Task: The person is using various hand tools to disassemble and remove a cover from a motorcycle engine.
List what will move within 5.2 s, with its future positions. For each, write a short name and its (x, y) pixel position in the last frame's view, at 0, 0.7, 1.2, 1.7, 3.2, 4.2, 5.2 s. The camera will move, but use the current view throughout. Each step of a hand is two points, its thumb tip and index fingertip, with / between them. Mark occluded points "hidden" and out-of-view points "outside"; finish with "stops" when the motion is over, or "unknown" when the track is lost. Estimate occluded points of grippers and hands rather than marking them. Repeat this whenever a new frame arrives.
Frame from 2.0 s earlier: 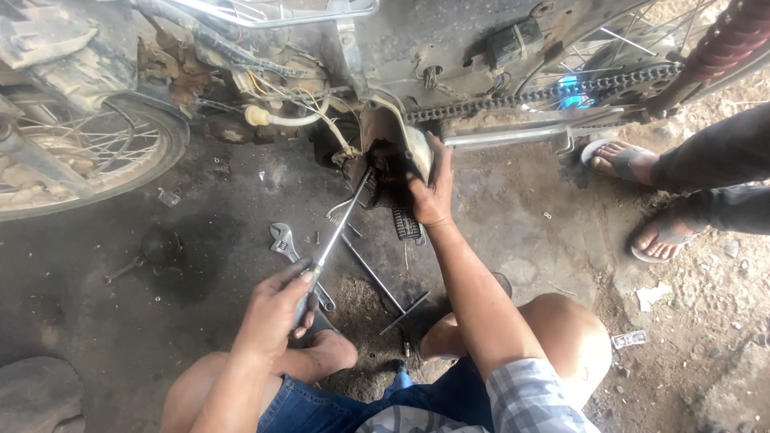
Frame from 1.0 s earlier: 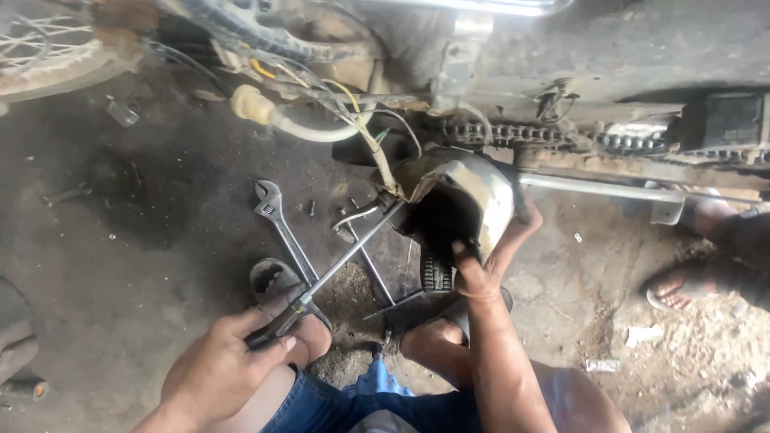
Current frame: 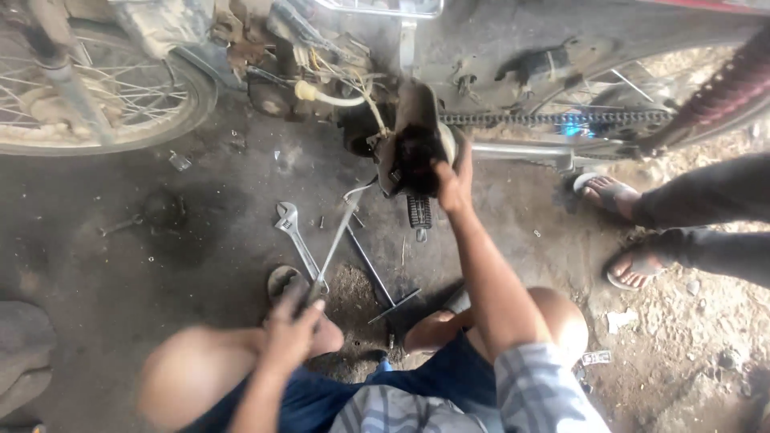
long screwdriver with dark handle: (333, 250) hidden hidden (406, 254) (406, 254) (410, 258) (375, 249)
silver metal engine cover: (416, 144) (342, 197) (358, 202) (349, 181) (374, 145) stops
left hand: (326, 302)/(309, 284) (351, 232)/(298, 212) (315, 213)/(347, 203) (306, 192)/(369, 193) (351, 140)/(356, 164) (440, 291)/(434, 281) (380, 281)/(376, 268)
right hand: (432, 157)/(455, 121) (349, 202)/(385, 184) (368, 218)/(382, 192) (365, 57)/(362, 93) (393, 180)/(424, 154) (380, 173)/(412, 134) (428, 209)/(434, 207)

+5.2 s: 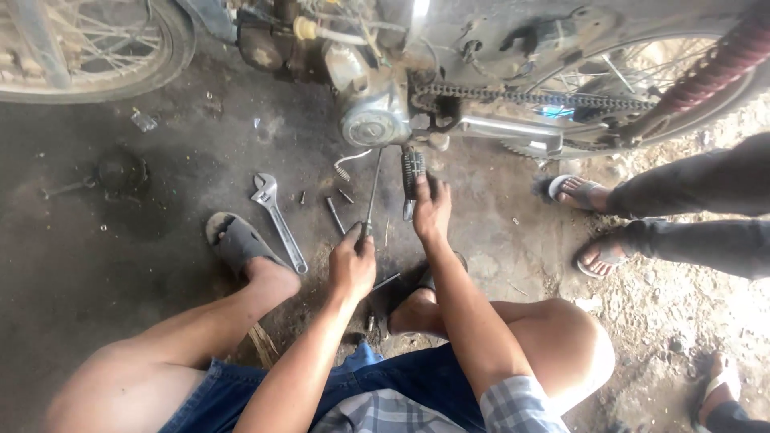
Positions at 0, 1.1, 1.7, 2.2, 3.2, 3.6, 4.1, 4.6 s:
long screwdriver with dark handle: (371, 207) (389, 208) (381, 191) stops
left hand: (373, 243)/(367, 231) (396, 230)/(390, 232) (329, 192)/(334, 211) (331, 124)/(327, 147) (364, 73)/(355, 89) (360, 81)/(359, 89) (368, 84)/(361, 93) (366, 79)/(359, 95)
right hand: (422, 176)/(426, 177) (402, 194)/(432, 181) (410, 196)/(439, 190) (374, 137)/(419, 110) (393, 145)/(415, 118) (396, 141)/(413, 119) (392, 142)/(412, 125) (389, 132)/(409, 124)

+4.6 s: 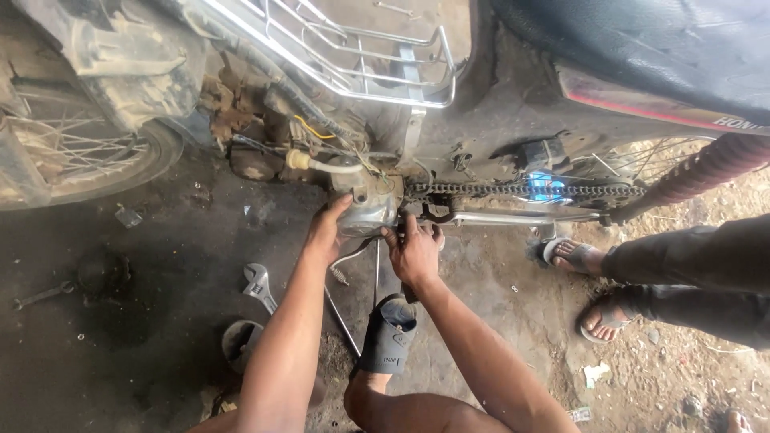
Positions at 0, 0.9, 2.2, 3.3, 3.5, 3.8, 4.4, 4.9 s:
left hand: (356, 188)/(349, 193) (345, 175)/(342, 187) (347, 185)/(345, 197) (331, 174)/(338, 182) (332, 173)/(342, 182) (331, 176)/(344, 187) (334, 184)/(342, 195) (333, 172)/(343, 186)

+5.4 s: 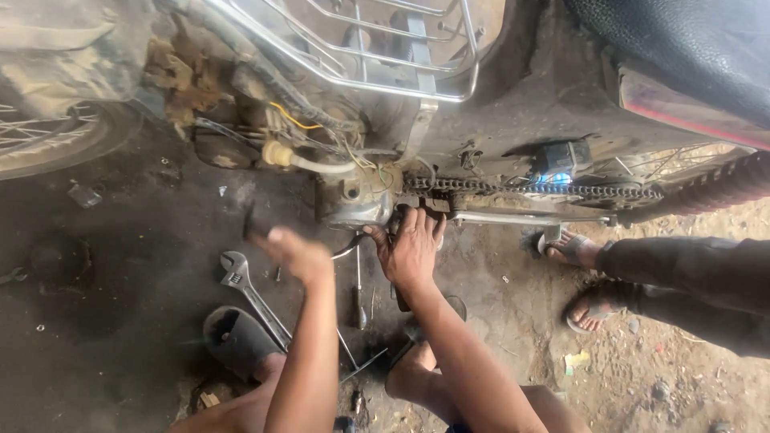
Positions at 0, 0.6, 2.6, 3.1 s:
left hand: (276, 211)/(254, 207) (223, 273)/(213, 276) (394, 230)/(395, 225) (395, 225)/(392, 212)
right hand: (366, 229)/(404, 220) (370, 227)/(409, 206) outside outside/(736, 418)

